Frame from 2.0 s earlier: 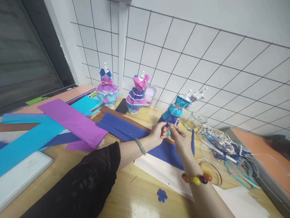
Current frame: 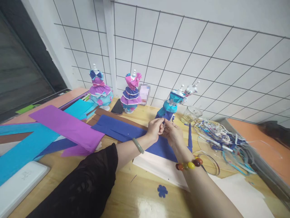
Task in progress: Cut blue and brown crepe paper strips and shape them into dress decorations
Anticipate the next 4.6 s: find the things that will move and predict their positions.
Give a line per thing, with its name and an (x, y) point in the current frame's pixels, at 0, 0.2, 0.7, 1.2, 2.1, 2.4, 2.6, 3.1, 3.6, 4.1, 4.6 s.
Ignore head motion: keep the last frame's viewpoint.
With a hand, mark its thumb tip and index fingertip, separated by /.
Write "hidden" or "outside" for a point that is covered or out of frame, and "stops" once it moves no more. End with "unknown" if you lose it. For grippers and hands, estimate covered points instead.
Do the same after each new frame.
left hand: (165, 119)/(162, 124) (165, 120)/(164, 122) (165, 119)/(162, 122) (164, 119)/(161, 124) (164, 117)/(161, 123) (163, 115)/(160, 122) (161, 115)/(160, 119) (159, 114)/(160, 118) stops
right hand: (165, 120)/(168, 126) (166, 120)/(165, 124) (167, 121)/(165, 125) (167, 120)/(166, 126) (182, 128)/(175, 134) (241, 154)/(231, 156) (256, 171)/(253, 177) (246, 171)/(245, 173) (238, 169)/(233, 167) (219, 151)/(218, 151) (218, 151)/(218, 150)

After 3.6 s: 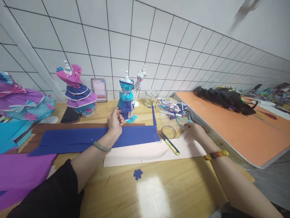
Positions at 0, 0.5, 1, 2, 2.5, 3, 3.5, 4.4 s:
right hand: (186, 127)/(184, 127) (174, 120)/(174, 121) (174, 120)/(174, 120) (182, 115)/(178, 113) (172, 115)/(174, 118) (172, 115)/(173, 117) (141, 112)/(142, 113) (125, 112)/(124, 112)

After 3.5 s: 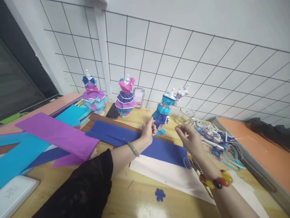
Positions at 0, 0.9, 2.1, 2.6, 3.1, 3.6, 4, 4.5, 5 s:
left hand: (153, 117)/(155, 122) (152, 117)/(155, 123) (152, 117)/(157, 122) (152, 117)/(157, 123) (152, 118)/(157, 123) (152, 117)/(155, 122) (152, 118)/(155, 122) (158, 121)/(156, 125) (157, 119)/(154, 126)
right hand: (177, 129)/(177, 129) (160, 123)/(159, 122) (160, 122)/(160, 122) (160, 122)/(159, 123) (160, 122)/(159, 123) (164, 122)/(163, 124) (164, 123)/(162, 128) (164, 127)/(162, 130) (169, 124)/(167, 127)

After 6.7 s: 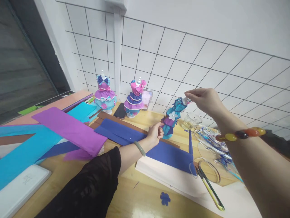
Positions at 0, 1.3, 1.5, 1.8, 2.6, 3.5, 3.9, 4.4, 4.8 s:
blue paper flower: (165, 198) (165, 198) (165, 198) (165, 198) (166, 198) (197, 176) (197, 180) (190, 175) (180, 170)
left hand: (162, 122)/(163, 124) (173, 128)/(169, 136) (188, 154)/(183, 155) (185, 167)/(187, 169) (180, 169)/(181, 170) (199, 177)/(195, 177) (199, 180)/(195, 182) (191, 176)/(185, 177) (180, 172)/(177, 167)
right hand: (187, 95)/(186, 96) (226, 122)/(225, 115) (230, 168)/(226, 161) (232, 206)/(224, 195) (172, 207)/(168, 203) (211, 182)/(200, 177) (203, 183)/(201, 175) (201, 183)/(199, 176) (222, 196)/(216, 187)

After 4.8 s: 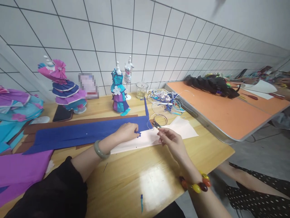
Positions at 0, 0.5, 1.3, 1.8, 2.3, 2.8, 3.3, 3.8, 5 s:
left hand: (139, 135)/(137, 133) (134, 127)/(134, 123) (125, 131)/(132, 132) (129, 131)/(132, 133) (134, 133)/(132, 133) (134, 134)/(131, 132) (135, 134)/(132, 132) (135, 135)/(132, 133) (133, 134)/(132, 133)
right hand: (160, 133)/(159, 130) (168, 143)/(167, 140) (165, 135)/(161, 135) (165, 135)/(161, 134) (167, 134)/(163, 132) (173, 127)/(172, 124) (171, 110)/(170, 109) (177, 123)/(173, 123) (167, 107)/(166, 108)

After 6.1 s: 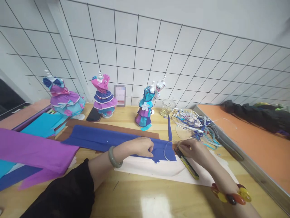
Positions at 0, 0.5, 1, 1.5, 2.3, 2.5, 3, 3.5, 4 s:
yellow and black thread snips: (187, 165) (187, 165) (185, 152) (177, 135) (167, 176) (167, 182) (165, 197) stops
thin roll of double-sided tape: (184, 148) (185, 149) (189, 137) (197, 129) (199, 130) (198, 130) (182, 135) (177, 135) (171, 141)
left hand: (153, 157)/(151, 154) (154, 154)/(153, 152) (155, 154)/(154, 152) (167, 146)/(167, 133) (184, 188)/(184, 183) unknown
right hand: (182, 146)/(182, 152) (190, 157)/(188, 161) (194, 147)/(193, 148) (200, 146)/(197, 141) (197, 147)/(195, 145) (195, 146)/(196, 145) (186, 149)/(184, 147) (183, 151)/(178, 147) (182, 148)/(178, 144)

